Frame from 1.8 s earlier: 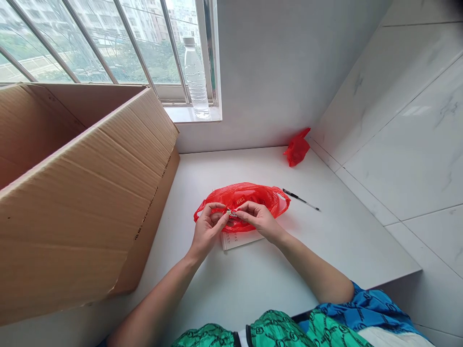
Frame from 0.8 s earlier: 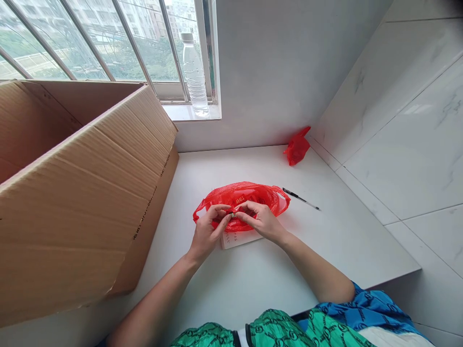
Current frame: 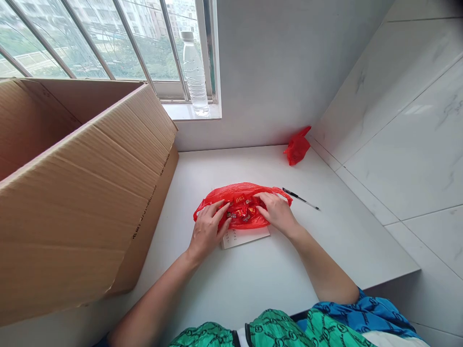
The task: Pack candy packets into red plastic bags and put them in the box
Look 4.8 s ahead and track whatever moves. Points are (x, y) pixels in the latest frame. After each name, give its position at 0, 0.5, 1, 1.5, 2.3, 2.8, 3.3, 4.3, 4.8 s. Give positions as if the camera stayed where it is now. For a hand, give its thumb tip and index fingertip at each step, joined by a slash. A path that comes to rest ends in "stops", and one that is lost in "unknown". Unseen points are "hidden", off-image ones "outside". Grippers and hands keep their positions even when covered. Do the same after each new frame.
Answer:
small red wrapped candy: (249, 202) (249, 202) (249, 202) (249, 202) (249, 202) (241, 206) (232, 216) stops
left hand: (229, 218)/(232, 205) (229, 219)/(233, 207) (230, 221)/(235, 214) (231, 222)/(235, 218) (229, 220)/(235, 215) (230, 219)/(233, 216) (230, 220)/(229, 225) stops
right hand: (259, 207)/(254, 200) (254, 212)/(249, 205) (256, 204)/(250, 194) (258, 202)/(250, 190) (260, 202)/(257, 200) (249, 206)/(241, 206) (237, 220)/(234, 220) (252, 210)/(246, 211) (248, 220)/(249, 221)

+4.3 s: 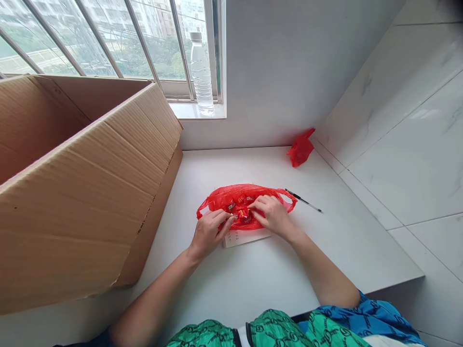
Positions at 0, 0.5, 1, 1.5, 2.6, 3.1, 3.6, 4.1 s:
red plastic bag with small candies: (245, 204) (245, 204) (245, 204) (246, 210) (250, 221) (246, 214) (243, 216) (242, 207)
small red and white wrapped candy: (248, 220) (248, 219) (249, 205) (250, 201) hidden hidden hidden hidden
left hand: (233, 219)/(231, 225) (233, 218)/(231, 225) (228, 215)/(230, 217) (204, 217)/(198, 221) (246, 178)/(261, 181) (234, 179)/(234, 173) (241, 193)/(243, 194) (203, 192)/(198, 179)
right hand: (255, 210)/(249, 210) (251, 219)/(252, 220) (257, 205)/(253, 206) (291, 206)/(295, 206) (241, 190)/(236, 184) (247, 187)/(243, 193) (245, 198)/(258, 200) (287, 211)/(285, 201)

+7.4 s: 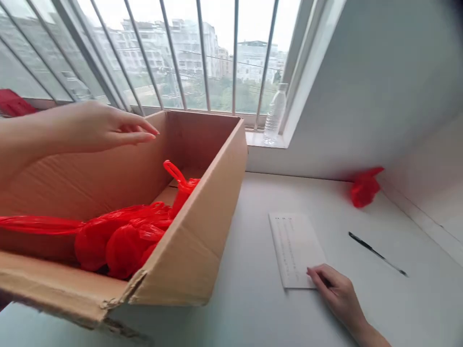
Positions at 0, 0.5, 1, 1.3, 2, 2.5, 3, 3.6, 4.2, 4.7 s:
red plastic bag with larger candy packets: (365, 188) (371, 179) (334, 188) (320, 233) (322, 228) (341, 249) (456, 283) (357, 252) (374, 255) (440, 270)
right hand: (313, 275)/(314, 284) (363, 193)/(364, 194) (420, 179)/(400, 188) (358, 229)/(356, 235) (375, 231)/(365, 231) (355, 234)/(348, 234) (416, 254)/(418, 247) (339, 260)/(338, 219) (330, 253)/(324, 221) (327, 245)/(321, 241)

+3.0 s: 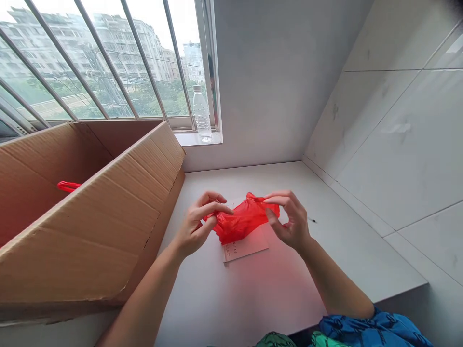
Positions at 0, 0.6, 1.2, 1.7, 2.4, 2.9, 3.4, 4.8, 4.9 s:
red candy packet with round label: hidden hidden (235, 218) (235, 218) (235, 218) (235, 218) (236, 218) (235, 207) (235, 210)
left hand: (216, 214)/(228, 215) (227, 231)/(221, 227) (229, 239)/(225, 225) (235, 230)/(234, 218) (227, 233)/(228, 225) (220, 216)/(225, 216) (236, 220)/(234, 219) (228, 210)/(231, 210) (231, 212)/(232, 211)
right hand: (267, 209)/(265, 204) (259, 232)/(256, 199) (253, 228)/(249, 204) (248, 222)/(243, 221) (252, 228)/(251, 226) (249, 230)/(252, 232) (252, 231)/(253, 231) (240, 212)/(236, 205) (239, 215)/(236, 211)

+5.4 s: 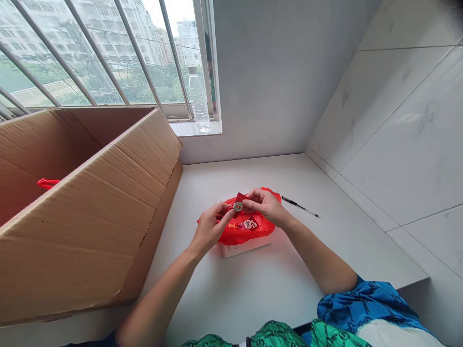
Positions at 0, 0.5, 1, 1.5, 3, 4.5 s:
dark red candy packet with rectangular label: hidden hidden hidden (245, 201) (236, 208) hidden
dark red candy packet with oval white label: (250, 225) (250, 225) (250, 225) (250, 225) (250, 225) (241, 216)
left hand: (234, 210)/(235, 213) (235, 212)/(233, 221) (229, 220)/(231, 215) (227, 220)/(229, 208) (223, 203)/(222, 222) (236, 225)/(232, 225)
right hand: (244, 201)/(245, 204) (243, 203)/(246, 209) (253, 208)/(249, 210) (252, 202)/(252, 210) (244, 201)/(246, 209) (247, 217)/(246, 217)

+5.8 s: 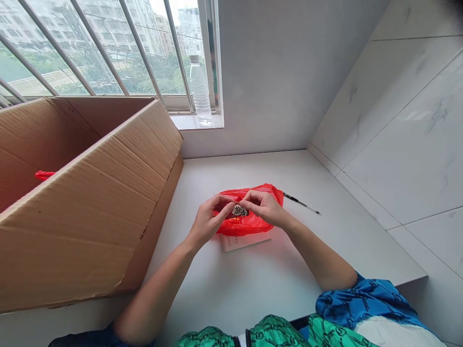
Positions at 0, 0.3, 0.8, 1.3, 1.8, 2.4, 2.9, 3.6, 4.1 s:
red plastic bag with larger candy packets: (244, 218) (244, 218) (244, 218) (244, 218) (246, 213) (327, 225) (333, 246) (269, 234) (248, 227)
left hand: (234, 205)/(235, 207) (234, 203)/(232, 211) (235, 206)/(236, 204) (226, 200)/(225, 190) (214, 223)/(206, 230) (206, 156)/(201, 136) (263, 189)/(252, 158) (243, 188)/(247, 190) (210, 187)/(208, 184)
right hand: (242, 202)/(244, 209) (241, 203)/(245, 210) (241, 206)/(241, 209) (247, 203)/(244, 208) (275, 193)/(278, 192) (326, 148)/(325, 128) (264, 177)/(252, 175) (263, 196)/(250, 198) (284, 210)/(284, 214)

